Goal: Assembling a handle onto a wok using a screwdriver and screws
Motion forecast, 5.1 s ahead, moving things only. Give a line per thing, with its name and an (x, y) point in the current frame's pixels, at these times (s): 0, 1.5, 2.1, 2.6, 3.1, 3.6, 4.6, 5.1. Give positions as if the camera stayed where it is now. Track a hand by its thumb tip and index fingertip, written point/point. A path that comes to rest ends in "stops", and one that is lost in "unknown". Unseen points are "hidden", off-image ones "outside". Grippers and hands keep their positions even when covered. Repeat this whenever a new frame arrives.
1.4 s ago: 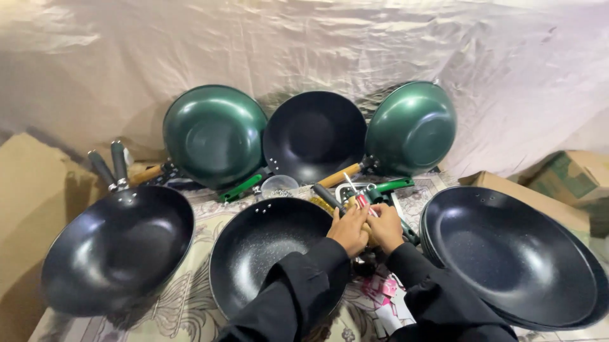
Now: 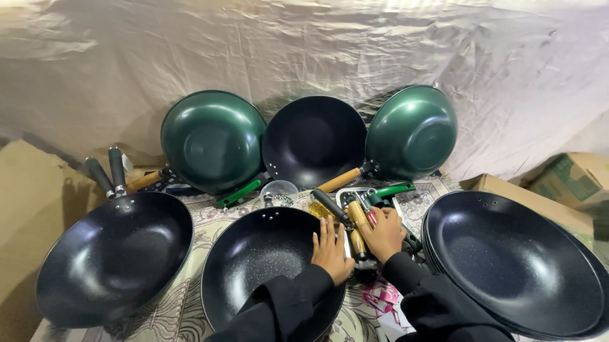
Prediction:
black speckled wok: (274, 277) (271, 284) (265, 286) stops
black handle grip: (329, 204) (329, 204) (329, 204) (329, 204) (325, 207) (331, 200) (327, 230) (315, 217)
left hand: (350, 259)/(340, 225) (295, 240)/(285, 211) (307, 245)/(306, 222) (318, 249)/(316, 234) (340, 203)/(321, 199) (331, 196)/(307, 193) (317, 220)/(320, 216) (313, 215)/(282, 194)
right hand: (363, 224)/(372, 209) (343, 231)/(342, 217) (342, 228)/(344, 235) (357, 214)/(357, 222) (336, 224)/(346, 215) (335, 217)/(348, 212) (324, 244)/(327, 228) (334, 235)/(338, 222)

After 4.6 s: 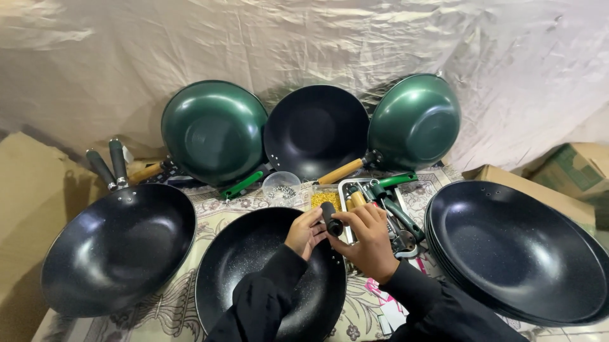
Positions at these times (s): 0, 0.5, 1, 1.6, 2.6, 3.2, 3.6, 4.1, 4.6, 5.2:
black handle grip: (331, 219) (320, 205) (342, 226) (339, 211) (371, 206) (373, 209) (370, 212) (367, 214) stops
left hand: (321, 209)/(324, 206) (318, 204)/(286, 183) (355, 229)/(344, 213) (343, 221)/(330, 201) (357, 255)/(348, 245) (344, 237)/(335, 228) stops
right hand: (328, 232)/(332, 216) (338, 223)/(343, 210) (340, 235)/(340, 215) (338, 231)/(340, 215) (356, 204)/(397, 185) (365, 201)/(397, 194) (363, 207)/(394, 195) (360, 209)/(390, 198) stops

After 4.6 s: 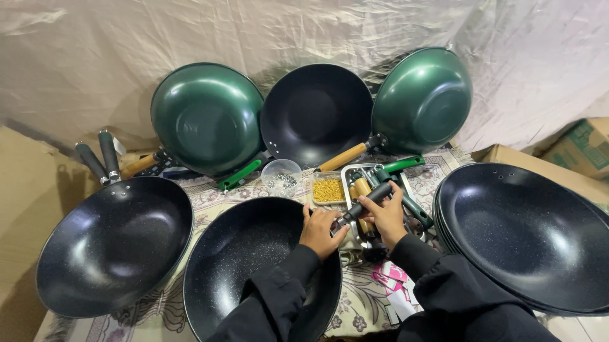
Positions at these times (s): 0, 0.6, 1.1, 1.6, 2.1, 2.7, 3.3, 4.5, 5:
right hand: (361, 196)/(390, 183) (361, 197)/(392, 184) (361, 198)/(391, 186) (361, 199)/(392, 186) (360, 199)/(390, 186) (358, 200)/(389, 185) (357, 202)/(385, 187) (350, 205)/(380, 188) (369, 187)/(381, 189)

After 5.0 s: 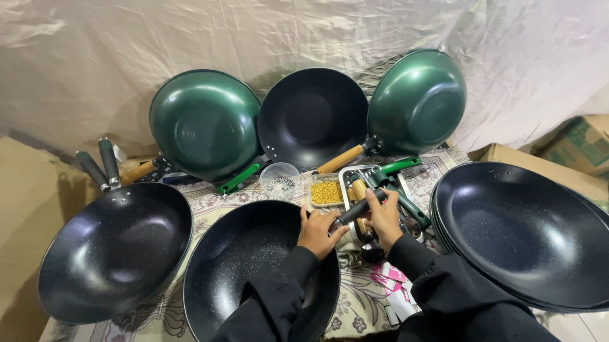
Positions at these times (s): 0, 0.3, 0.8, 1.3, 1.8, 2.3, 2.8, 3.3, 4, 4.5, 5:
green end cap with long bolt: hidden hidden (383, 181) (385, 180) (387, 178) (391, 169) (364, 170) (343, 192) (348, 216) (352, 200) (390, 187)
left hand: (349, 228)/(338, 214) (350, 228)/(340, 215) (352, 225)/(341, 213) (386, 193)/(379, 184) (392, 184)/(387, 187) (382, 187)/(380, 182) (366, 207)/(361, 192) (347, 226)/(345, 219) (343, 231)/(343, 232) (350, 221)/(346, 217) (361, 241)/(353, 218)
right hand: (367, 188)/(379, 191) (384, 182)/(381, 193) (404, 185)/(405, 182) (395, 195)/(392, 194) (390, 188)/(397, 191) (393, 182)/(399, 185) (360, 183)/(365, 184) (344, 205)/(351, 204) (351, 200)/(348, 191) (350, 206)/(356, 176) (390, 180)/(414, 159)

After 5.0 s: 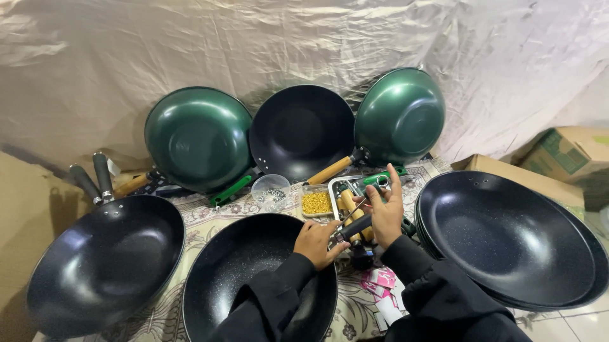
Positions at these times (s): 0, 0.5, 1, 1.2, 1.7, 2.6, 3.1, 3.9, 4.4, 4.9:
black speckled wok: (259, 287) (251, 295) stops
black handle grip: (355, 227) (346, 222) (346, 222) (346, 223) (346, 222) (346, 222) (345, 220) stops
green end cap with long bolt: (372, 193) (381, 192) (425, 181) (418, 182) (375, 195) (374, 198) (374, 198) (373, 194) stops
left hand: (347, 245)/(339, 223) (335, 242)/(326, 231) (335, 243)/(324, 234) (334, 242)/(324, 234) (335, 242)/(325, 234) (333, 242)/(323, 234) stops
right hand: (372, 186)/(393, 166) (375, 185)/(391, 168) (428, 172)/(453, 170) (417, 175)/(438, 169) (377, 189)/(389, 180) (376, 192)/(385, 186) (370, 195)/(382, 185) (368, 191)/(381, 181) (365, 193)/(377, 178) (378, 183)/(376, 180)

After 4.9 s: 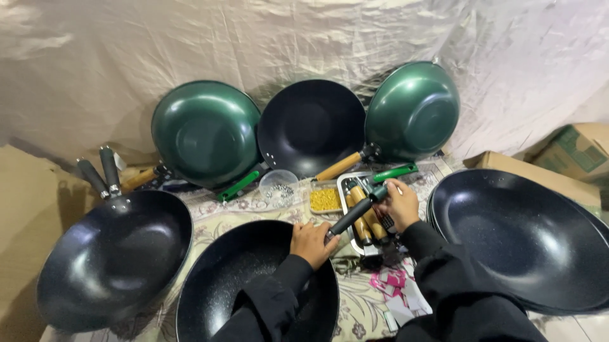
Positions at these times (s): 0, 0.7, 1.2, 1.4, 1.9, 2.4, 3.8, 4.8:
right hand: (389, 181)/(387, 177) (384, 179)/(383, 183) (387, 178)/(385, 182) (384, 178)/(384, 183) (384, 181)/(385, 187) (384, 181)/(384, 185) (368, 189)/(381, 178) (376, 183)/(382, 174)

